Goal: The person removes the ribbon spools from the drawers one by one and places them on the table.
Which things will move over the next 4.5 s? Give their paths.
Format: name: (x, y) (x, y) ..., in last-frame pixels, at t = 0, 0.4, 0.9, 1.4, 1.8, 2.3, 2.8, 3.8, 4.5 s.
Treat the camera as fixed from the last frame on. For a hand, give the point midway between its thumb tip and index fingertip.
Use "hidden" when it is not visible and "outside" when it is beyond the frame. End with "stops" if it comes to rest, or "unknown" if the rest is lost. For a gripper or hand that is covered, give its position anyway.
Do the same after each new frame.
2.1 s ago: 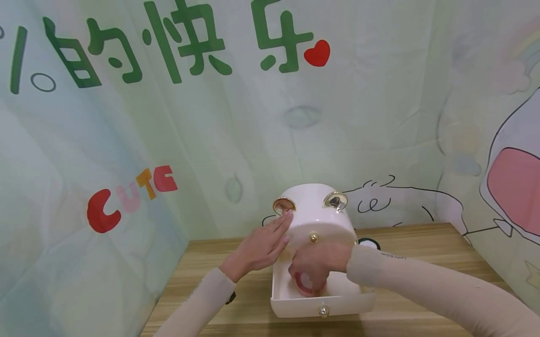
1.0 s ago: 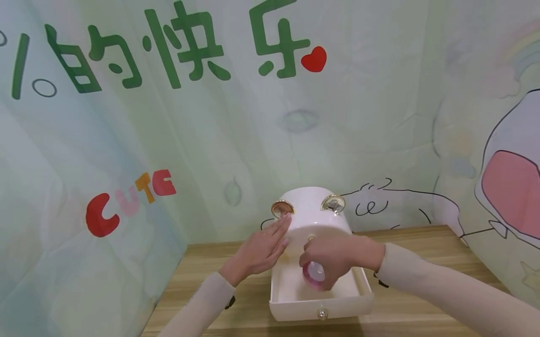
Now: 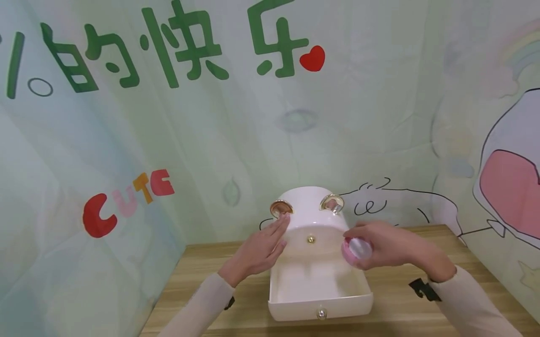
pink ribbon spool: (357, 250) (372, 244) (386, 239) (391, 237) (388, 242) (387, 245) (388, 245) stops
right hand: (338, 251) (352, 246) (367, 240) (374, 238) (370, 243) (369, 246) (370, 246) (362, 241) (339, 256)

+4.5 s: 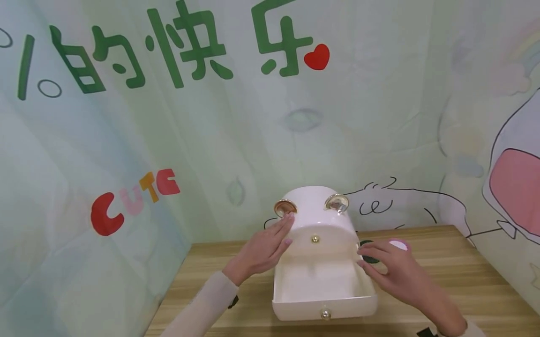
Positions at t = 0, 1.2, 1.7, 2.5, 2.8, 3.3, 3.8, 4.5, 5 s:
white rectangular drawer: (323, 287) (324, 287) (324, 285) (320, 268) (319, 264) (318, 258) stops
right hand: (344, 257) (306, 322) (306, 314) (302, 281) (303, 273) (304, 260) (303, 260) (303, 267) (308, 279)

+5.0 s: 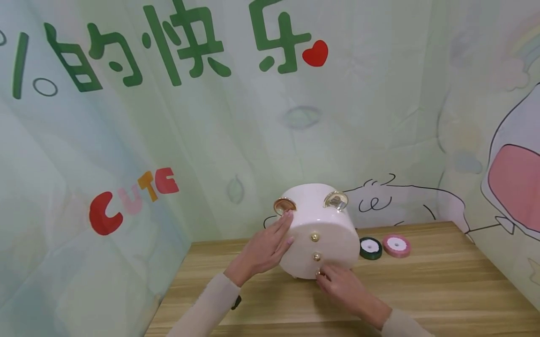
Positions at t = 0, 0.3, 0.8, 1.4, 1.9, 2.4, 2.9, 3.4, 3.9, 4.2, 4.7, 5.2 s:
white curved-base drawer: (317, 271) (317, 272) (317, 271) (316, 271) (317, 271) (318, 272) (320, 275) (322, 284) (324, 289) stops
right hand: (308, 276) (309, 276) (308, 273) (306, 270) (306, 270) (305, 271) (307, 281) (309, 298) (307, 310) (308, 323) (311, 325) (306, 321)

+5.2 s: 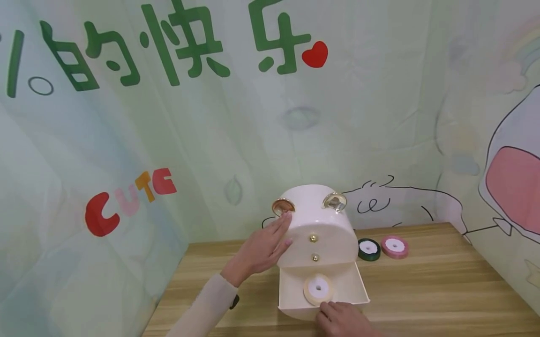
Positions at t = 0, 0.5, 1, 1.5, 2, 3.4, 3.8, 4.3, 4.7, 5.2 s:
right hand: (304, 323) (307, 289) (311, 279) (308, 283) (307, 292) (305, 295) (306, 296) (306, 296) (303, 292) (306, 290)

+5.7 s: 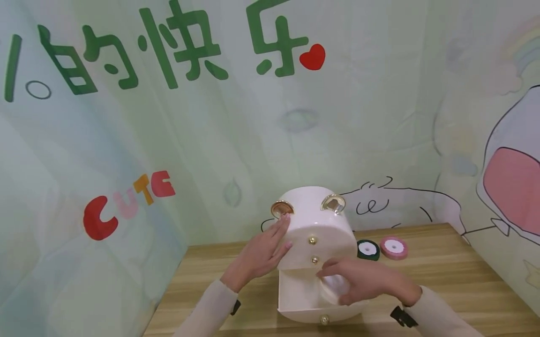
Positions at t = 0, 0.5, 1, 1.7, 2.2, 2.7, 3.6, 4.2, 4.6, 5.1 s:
cream ribbon spool: (333, 287) (354, 263) (387, 243) (414, 235) (419, 241) stops
right hand: (318, 288) (337, 262) (371, 242) (397, 234) (401, 239) (403, 242) (405, 237) (378, 241) (355, 255) (326, 294)

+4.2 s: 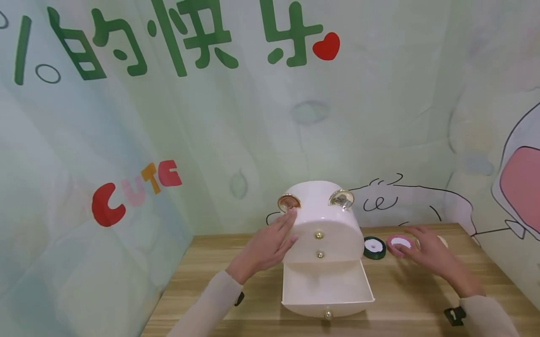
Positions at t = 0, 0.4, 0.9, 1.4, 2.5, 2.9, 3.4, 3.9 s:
white curved-base drawer: (327, 290) (327, 290) (327, 290) (327, 290) (326, 287) (325, 281) (323, 273) (322, 269)
right hand: (386, 239) (361, 252) (332, 290) (311, 328) (309, 322) (314, 299) (313, 280) (311, 270)

